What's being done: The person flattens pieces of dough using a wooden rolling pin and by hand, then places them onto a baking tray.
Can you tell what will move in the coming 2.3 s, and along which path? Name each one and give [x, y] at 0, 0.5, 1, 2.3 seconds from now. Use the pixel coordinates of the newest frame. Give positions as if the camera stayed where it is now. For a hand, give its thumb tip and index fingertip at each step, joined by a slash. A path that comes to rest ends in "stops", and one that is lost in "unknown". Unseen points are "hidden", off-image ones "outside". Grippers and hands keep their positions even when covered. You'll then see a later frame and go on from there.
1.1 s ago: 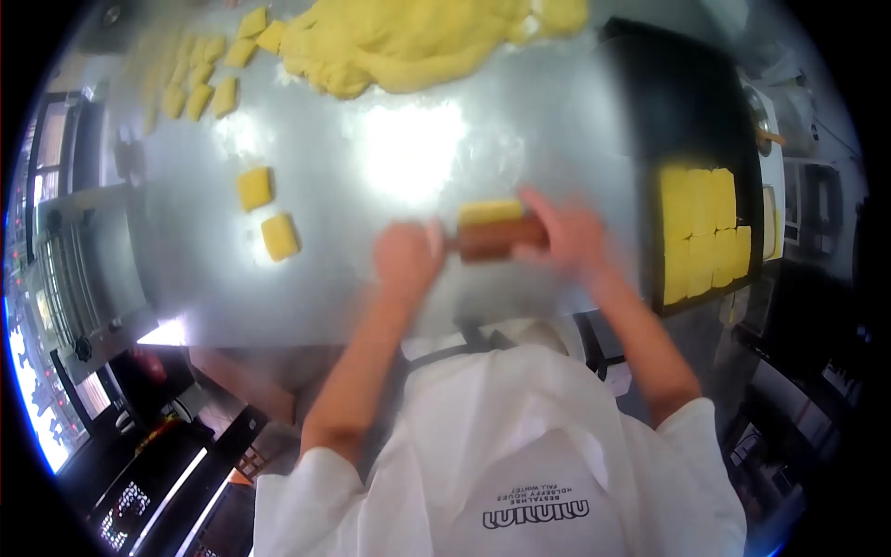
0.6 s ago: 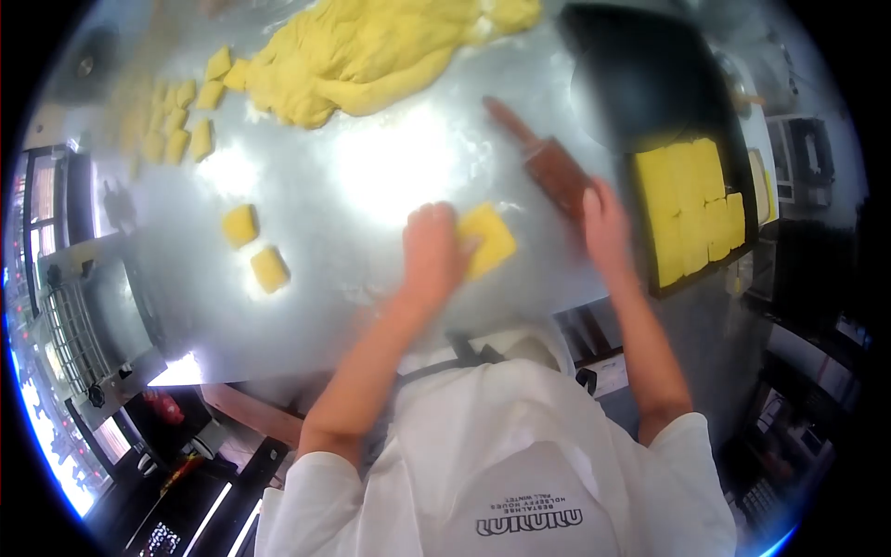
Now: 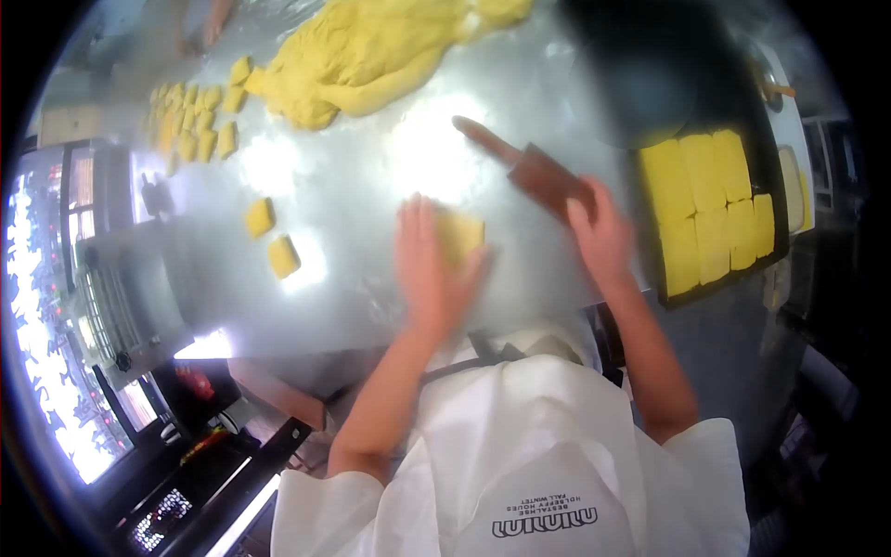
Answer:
wooden rolling pin: [550, 184] [504, 211] [451, 190] [562, 151]
left hand: [483, 248]/[438, 206] [392, 233]/[369, 202] [399, 165]/[387, 188] [455, 209]/[448, 180]
right hand: [571, 204]/[586, 179] [513, 248]/[538, 202] [477, 164]/[488, 146] [589, 169]/[591, 163]

